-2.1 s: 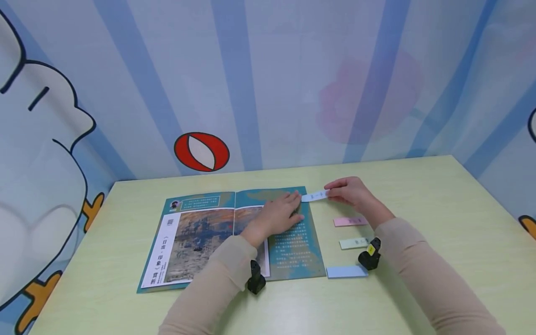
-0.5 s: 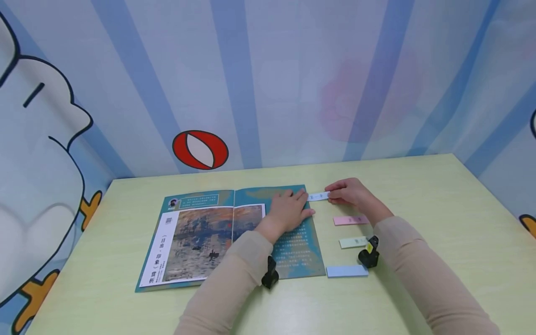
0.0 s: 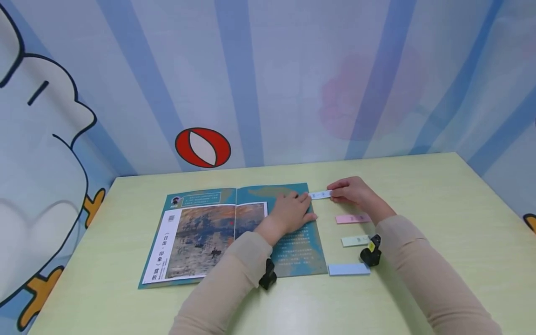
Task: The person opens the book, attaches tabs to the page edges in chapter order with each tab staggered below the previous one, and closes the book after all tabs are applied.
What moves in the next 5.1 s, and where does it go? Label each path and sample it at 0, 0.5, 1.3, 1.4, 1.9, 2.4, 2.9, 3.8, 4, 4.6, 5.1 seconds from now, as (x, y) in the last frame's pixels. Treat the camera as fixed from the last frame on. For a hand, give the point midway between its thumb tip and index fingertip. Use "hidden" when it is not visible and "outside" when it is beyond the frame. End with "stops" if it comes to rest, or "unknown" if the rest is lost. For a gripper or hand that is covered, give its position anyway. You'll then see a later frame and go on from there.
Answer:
left hand: (310, 203) (308, 204) (311, 199) (311, 199) (314, 207) (309, 206) (308, 200) (308, 209) (305, 212) (290, 215) (273, 232)
right hand: (323, 188) (323, 189) (324, 189) (323, 189) (324, 189) (323, 189) (323, 188) (323, 188) (326, 187) (332, 191) (325, 209)

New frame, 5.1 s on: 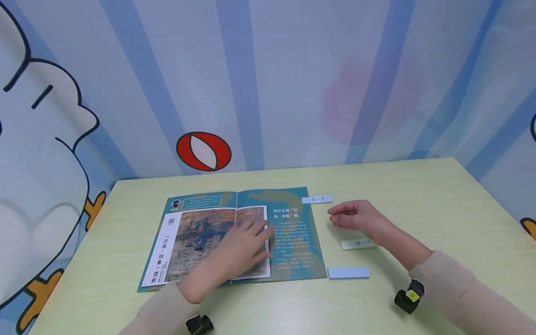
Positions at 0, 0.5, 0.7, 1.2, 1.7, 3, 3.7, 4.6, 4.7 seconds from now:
light blue chapter tab: (317, 199) (317, 199) (317, 199) (317, 199) (317, 199) (317, 199) (317, 188) (309, 179) (308, 178)
left hand: (273, 236) (267, 253) (271, 256) (276, 260) (275, 262) (275, 260) (279, 259) (302, 222) (304, 217)
right hand: (325, 212) (317, 226) (315, 227) (314, 225) (313, 224) (311, 220) (309, 216) (304, 210) (303, 210)

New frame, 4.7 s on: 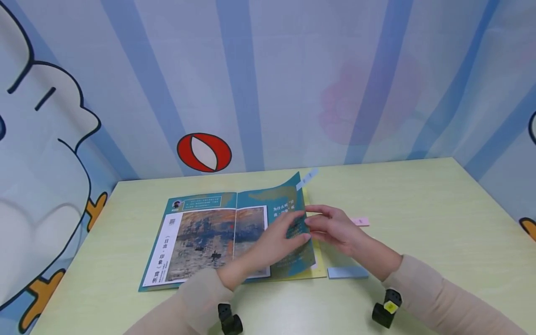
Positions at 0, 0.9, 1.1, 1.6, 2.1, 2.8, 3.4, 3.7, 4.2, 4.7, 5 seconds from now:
light blue chapter tab: (307, 179) (274, 177) (264, 177) (238, 182) (218, 191) (186, 195) (165, 202) (162, 207) (162, 212) stops
left hand: (304, 217) (286, 214) (279, 215) (257, 222) (240, 230) (204, 229) (178, 235) (170, 238) (165, 244) (167, 243) (169, 243)
right hand: (303, 210) (284, 217) (279, 219) (266, 227) (259, 232) (247, 240) (232, 259) (228, 267) (228, 280) stops

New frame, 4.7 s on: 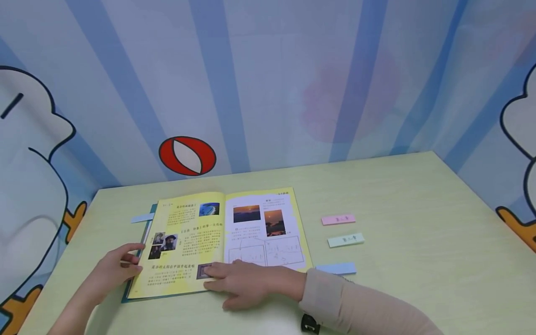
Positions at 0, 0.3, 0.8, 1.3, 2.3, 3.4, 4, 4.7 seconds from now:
left hand: (153, 250) (155, 250) (160, 247) (178, 235) (242, 239) (279, 262) (278, 261) (278, 257)
right hand: (217, 286) (218, 286) (221, 273) (251, 241) (293, 218) (298, 218) (299, 218) (300, 213)

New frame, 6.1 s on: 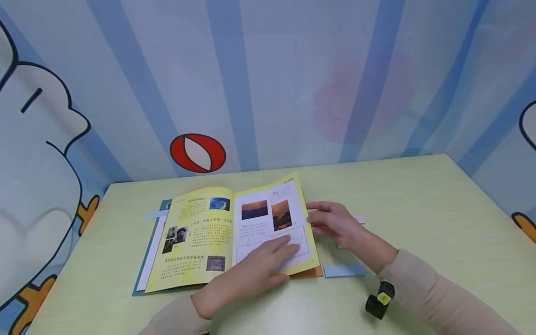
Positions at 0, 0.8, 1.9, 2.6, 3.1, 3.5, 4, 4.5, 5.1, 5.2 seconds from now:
left hand: (293, 254) (297, 220) (257, 213) (220, 213) (191, 219) (176, 225) (165, 234) (162, 238) (166, 240) (172, 238)
right hand: (303, 208) (293, 207) (264, 216) (251, 225) (241, 240) (232, 252) (227, 265) (226, 271) (226, 276) (226, 276)

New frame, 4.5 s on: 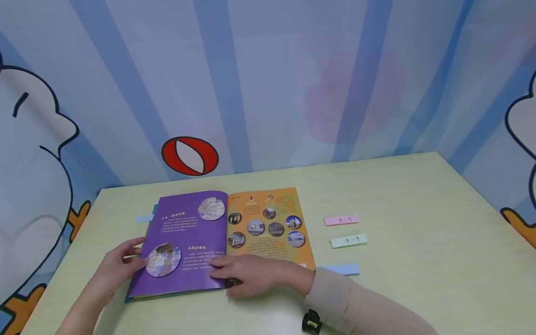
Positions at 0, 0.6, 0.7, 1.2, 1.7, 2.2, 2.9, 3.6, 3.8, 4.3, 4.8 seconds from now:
left hand: (155, 242) (159, 244) (166, 242) (222, 233) (226, 227) (228, 211) (230, 200) (223, 201) (222, 200) (232, 198) (247, 199)
right hand: (221, 274) (221, 279) (221, 279) (222, 279) (223, 279) (223, 281) (223, 280) (221, 266) (227, 259) (244, 239) (268, 222)

